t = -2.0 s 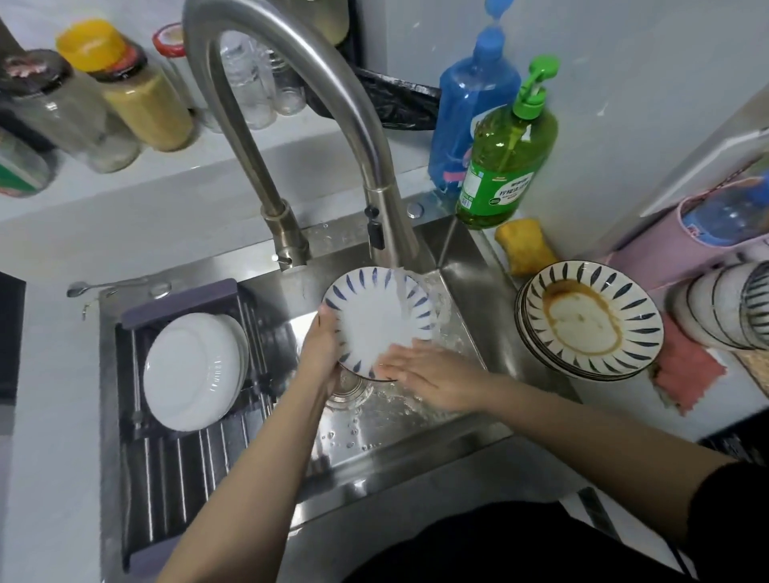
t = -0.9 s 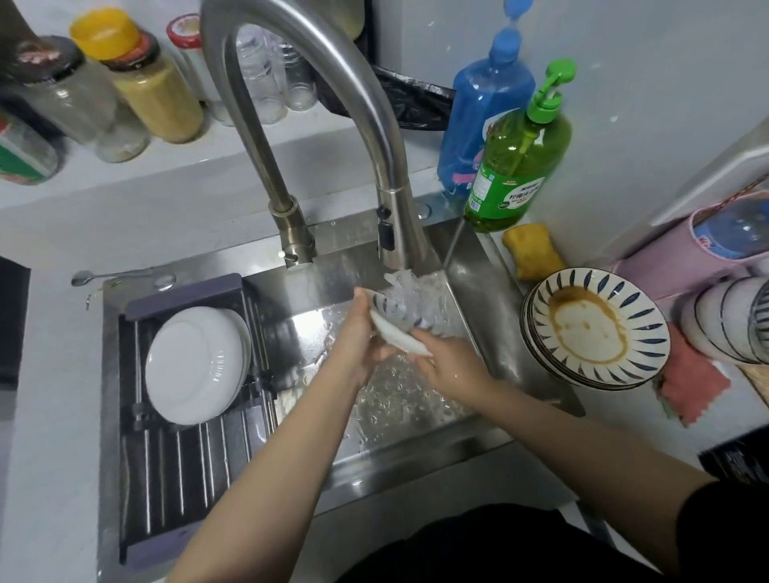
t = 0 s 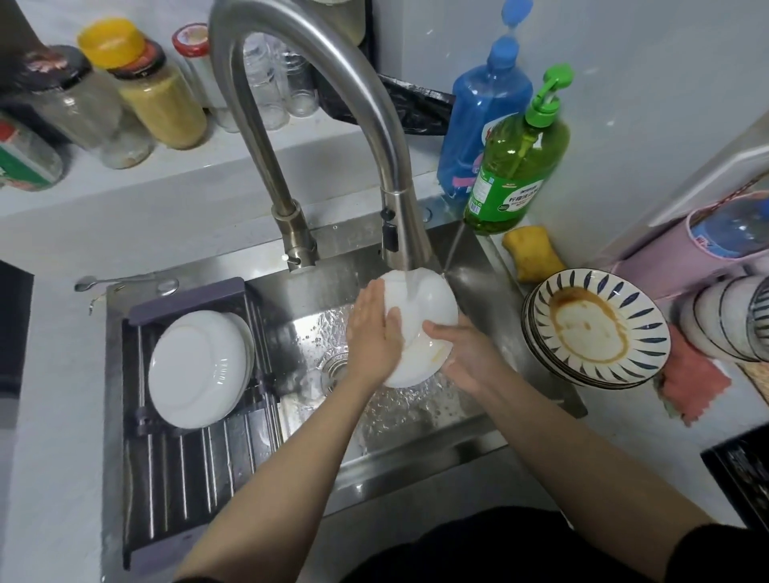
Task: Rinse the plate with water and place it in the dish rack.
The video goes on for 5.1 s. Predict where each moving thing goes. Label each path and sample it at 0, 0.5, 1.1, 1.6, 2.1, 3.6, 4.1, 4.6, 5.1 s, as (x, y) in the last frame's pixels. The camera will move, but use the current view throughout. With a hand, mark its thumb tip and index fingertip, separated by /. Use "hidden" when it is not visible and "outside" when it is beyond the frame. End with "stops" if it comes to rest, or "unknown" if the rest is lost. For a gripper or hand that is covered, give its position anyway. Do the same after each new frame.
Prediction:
white plate with blue petal rim: (412, 327) (403, 323) (355, 313) (386, 336) (414, 344) (200, 322) (178, 363) (191, 367) (193, 371)
left hand: (390, 305)/(383, 281) (363, 298)/(363, 323) (361, 321)/(352, 316) (373, 341)/(370, 334) (386, 300)/(385, 282) (143, 333)/(161, 326) (155, 378)/(161, 385) (179, 391)/(153, 395) (273, 368)/(251, 355)
right hand: (417, 332)/(412, 305) (411, 328)/(408, 305) (380, 327)/(409, 314) (411, 306)/(420, 316) (412, 326)/(420, 307) (235, 350)/(231, 323) (198, 348)/(211, 328) (213, 351)/(233, 326) (300, 366)/(303, 350)

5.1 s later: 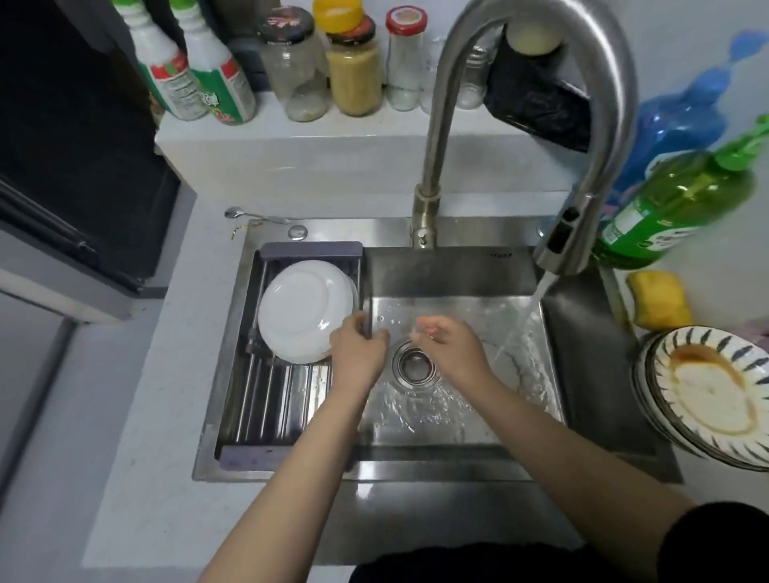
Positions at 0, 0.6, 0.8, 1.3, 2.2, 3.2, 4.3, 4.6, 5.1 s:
white plate with blue petal rim: (716, 393) (716, 393) (716, 393) (702, 385) (522, 324) (498, 325) (501, 342) (517, 342) (520, 342)
left hand: (384, 329)/(364, 312) (626, 379)/(627, 377) (669, 386)/(660, 394) (682, 397)/(676, 398) (500, 288)/(521, 303) (469, 286)/(483, 291) (467, 302)/(476, 313) (480, 306)/(499, 319) (542, 313)/(527, 289)
right hand: (408, 336)/(412, 323) (672, 394)/(669, 380) (721, 423)/(717, 408) outside (582, 352)/(571, 340) (532, 366)/(505, 349) (559, 363)/(528, 336) (503, 367)/(482, 338) (539, 346)/(534, 330)

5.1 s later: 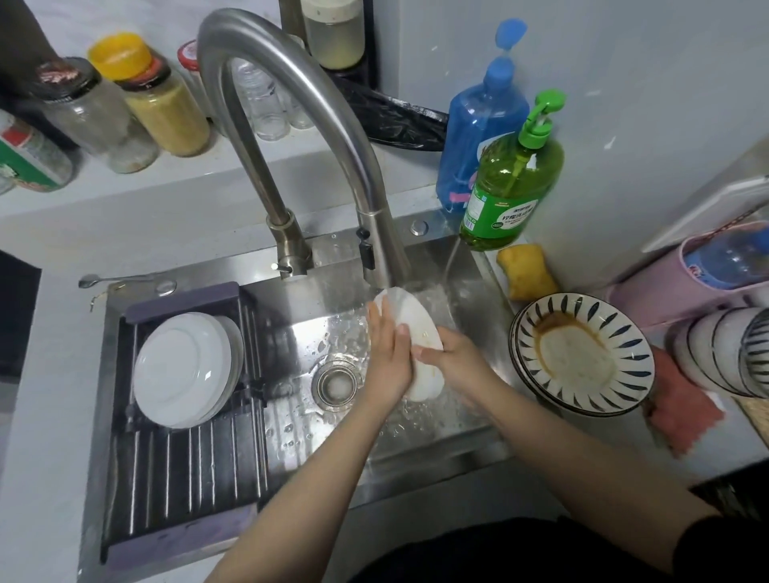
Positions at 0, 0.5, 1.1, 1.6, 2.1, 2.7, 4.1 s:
white plate with blue petal rim: (410, 344) (399, 367) (385, 339) (377, 352) (355, 360) (195, 364) (175, 368)
left hand: (403, 319)/(393, 296) (380, 317)/(388, 303) (359, 341)/(346, 360) (381, 356)/(376, 353) (364, 377)/(357, 374) (173, 386)/(148, 396) (410, 359)/(412, 353)
right hand: (413, 350)/(408, 334) (414, 349)/(404, 337) (404, 343)/(398, 331) (408, 330)/(416, 312) (380, 355)/(413, 332) (215, 356)/(251, 336) (457, 354)/(461, 341)

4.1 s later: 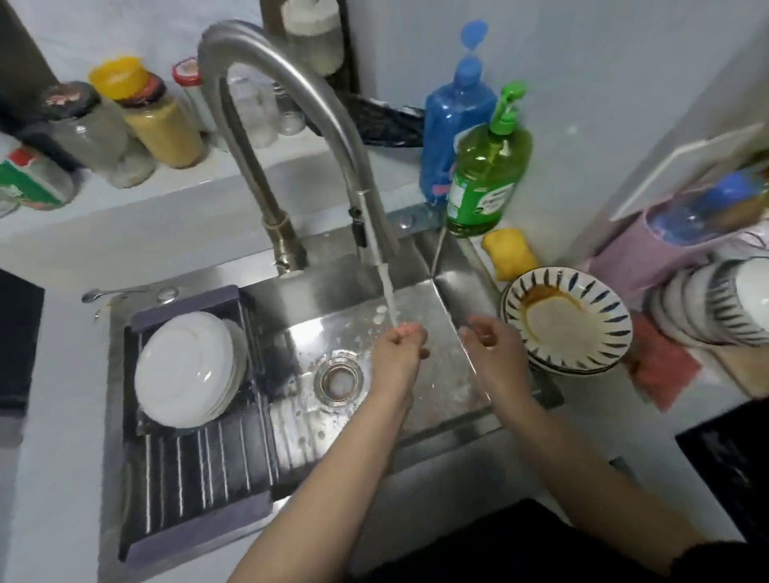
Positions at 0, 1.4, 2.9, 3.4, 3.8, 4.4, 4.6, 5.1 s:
white plate with blue petal rim: (567, 319) (517, 301) (410, 324) (382, 322) (401, 330) (387, 338) (398, 329) (401, 355)
left hand: (417, 334)/(419, 328) (490, 311)/(495, 309) (362, 306)/(376, 308) (336, 306)/(352, 309) (351, 312)/(370, 315) (342, 322)/(361, 323) (363, 310)/(382, 314) (377, 303)/(385, 295)
right hand: (461, 325)/(463, 315) (606, 305)/(604, 285) (378, 335)/(365, 312) (396, 356)/(373, 351) (378, 348)/(357, 330) (408, 383)/(384, 363) (421, 358)/(400, 343) (412, 339)/(407, 330)

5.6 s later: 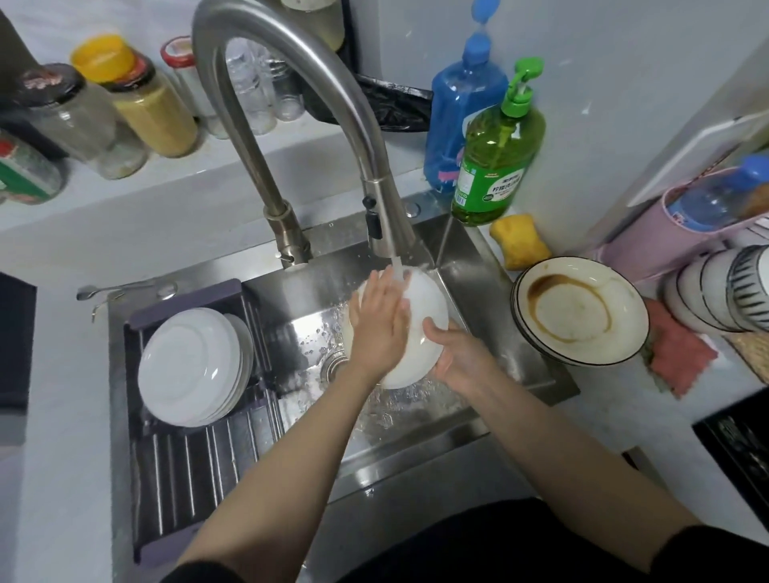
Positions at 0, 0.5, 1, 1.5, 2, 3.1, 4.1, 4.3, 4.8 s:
white plate with blue petal rim: (402, 327) (408, 318) (392, 320) (362, 324) (311, 346) (192, 367) (182, 369) stops
left hand: (400, 298)/(401, 274) (362, 298)/(374, 302) (355, 302)/(359, 320) (370, 336)/(365, 334) (304, 363)/(300, 349) (154, 386)/(153, 395) (339, 350)/(336, 338) (433, 328)/(438, 323) (539, 312)/(525, 313)
right hand: (416, 324)/(407, 312) (427, 320)/(422, 308) (417, 315)/(408, 309) (387, 321)/(415, 302) (335, 339)/(362, 325) (196, 357)/(233, 341) (382, 339)/(386, 326) (481, 322)/(481, 311) (603, 328)/(612, 313)

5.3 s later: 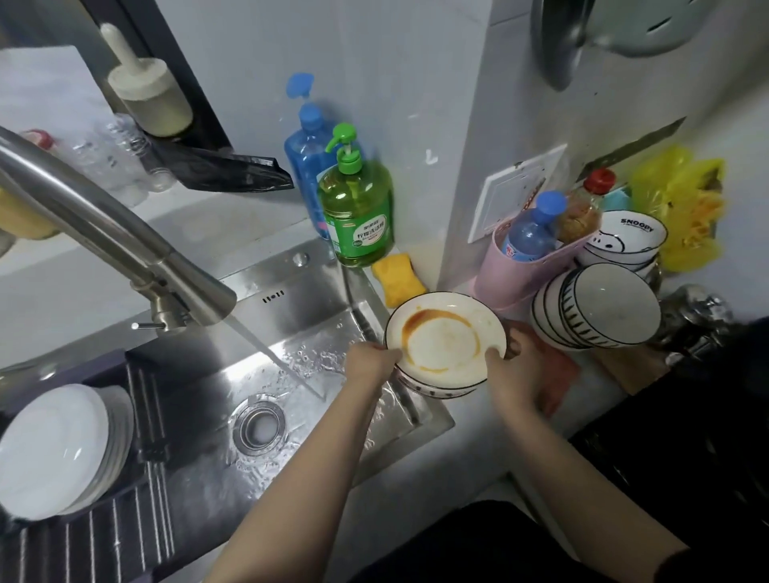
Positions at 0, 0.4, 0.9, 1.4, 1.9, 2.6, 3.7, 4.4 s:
white plate with thin black rim: (446, 339) (399, 318) (288, 347) (260, 367) (269, 385) (289, 385) (276, 390) (287, 375)
left hand: (402, 359)/(399, 358) (347, 350)/(343, 349) (213, 340)/(245, 346) (186, 358)/(206, 358) (197, 370)/(222, 371) (216, 370)/(238, 379) (203, 370)/(230, 380) (256, 353)/(248, 332)
right hand: (486, 352)/(498, 337) (447, 320)/(443, 309) (326, 327)/(335, 318) (264, 408)/(248, 399) (294, 400)/(291, 392) (234, 407)/(231, 392) (280, 402)/(284, 392) (275, 383)/(269, 361)

